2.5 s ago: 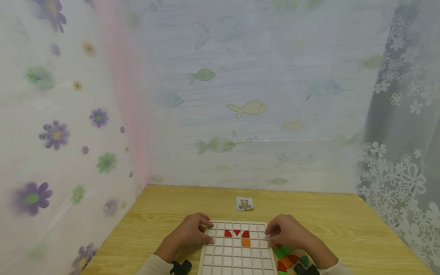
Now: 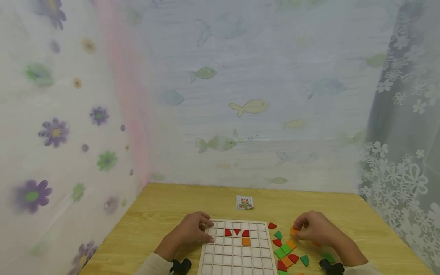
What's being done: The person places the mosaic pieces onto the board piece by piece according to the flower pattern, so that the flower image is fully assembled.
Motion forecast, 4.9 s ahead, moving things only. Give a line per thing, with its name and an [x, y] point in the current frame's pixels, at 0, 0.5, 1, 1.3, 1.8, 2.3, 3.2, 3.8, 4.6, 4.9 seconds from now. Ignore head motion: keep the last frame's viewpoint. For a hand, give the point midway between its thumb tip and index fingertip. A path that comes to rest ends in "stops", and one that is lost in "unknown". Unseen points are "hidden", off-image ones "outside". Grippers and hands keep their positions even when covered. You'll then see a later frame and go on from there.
orange square tile: [294, 232] [282, 231] [268, 232] [261, 234] [251, 236] [243, 239] [237, 241] stops
right hand: [291, 234] [278, 233] [264, 233] [257, 234] [247, 236] [240, 239] [233, 242] [234, 242] [239, 239] [249, 237]

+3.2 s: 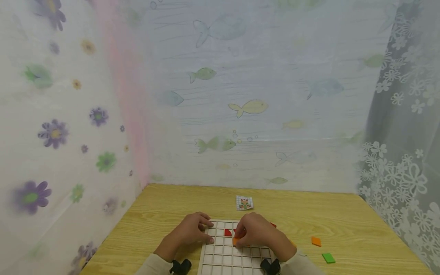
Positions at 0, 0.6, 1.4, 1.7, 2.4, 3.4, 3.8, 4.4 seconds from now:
orange square tile: hidden hidden hidden hidden hidden [291, 244] [288, 239] [273, 234]
right hand: [233, 243] [234, 242] [239, 240] [249, 237] [274, 236] [290, 244] [286, 240] [271, 235]

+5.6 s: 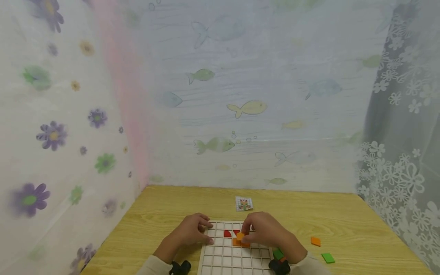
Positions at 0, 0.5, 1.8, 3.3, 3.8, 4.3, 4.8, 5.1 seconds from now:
orange square tile: [241, 237] [232, 239] [227, 241] stops
right hand: [240, 238] [230, 240] [227, 244] [237, 240] [256, 238] [274, 236] [292, 235] [293, 236]

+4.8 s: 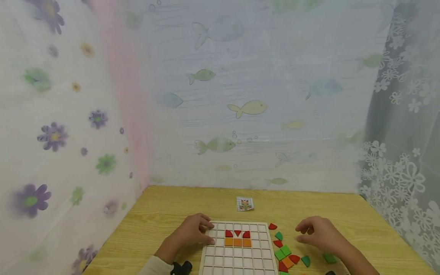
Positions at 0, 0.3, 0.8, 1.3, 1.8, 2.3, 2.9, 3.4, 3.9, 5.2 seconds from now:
dark green quarter-circle tile: [278, 236] [278, 236] [278, 236] [279, 236] [281, 236] [282, 237] [282, 238] [275, 234] [264, 241] [250, 252]
right hand: [293, 236] [294, 237] [281, 234] [277, 236] [279, 237] [280, 237] [280, 236] [272, 233] [262, 237] [248, 247]

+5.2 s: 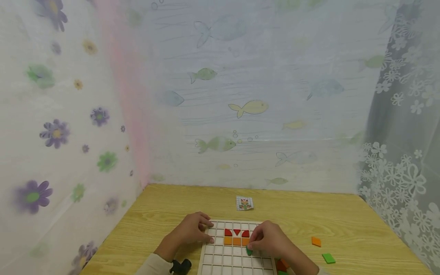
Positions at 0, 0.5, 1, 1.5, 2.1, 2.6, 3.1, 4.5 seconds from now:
left hand: [213, 233] [213, 233] [213, 233] [212, 233] [213, 233] [213, 233] [214, 235] [214, 249]
right hand: [247, 246] [246, 248] [245, 249] [244, 250] [245, 248] [257, 241] [274, 235] [310, 240]

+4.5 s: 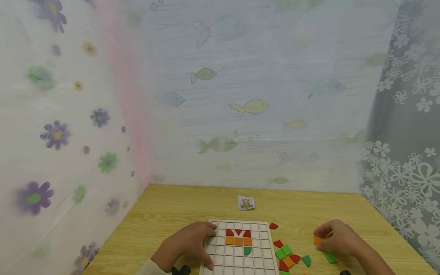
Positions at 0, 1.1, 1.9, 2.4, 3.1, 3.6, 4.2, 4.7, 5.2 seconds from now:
orange square tile: [318, 241] [308, 238] [289, 237] [277, 238] [261, 242] [251, 246] [241, 250] stops
right hand: [312, 240] [304, 238] [286, 237] [273, 238] [259, 243] [248, 247] [238, 250] stops

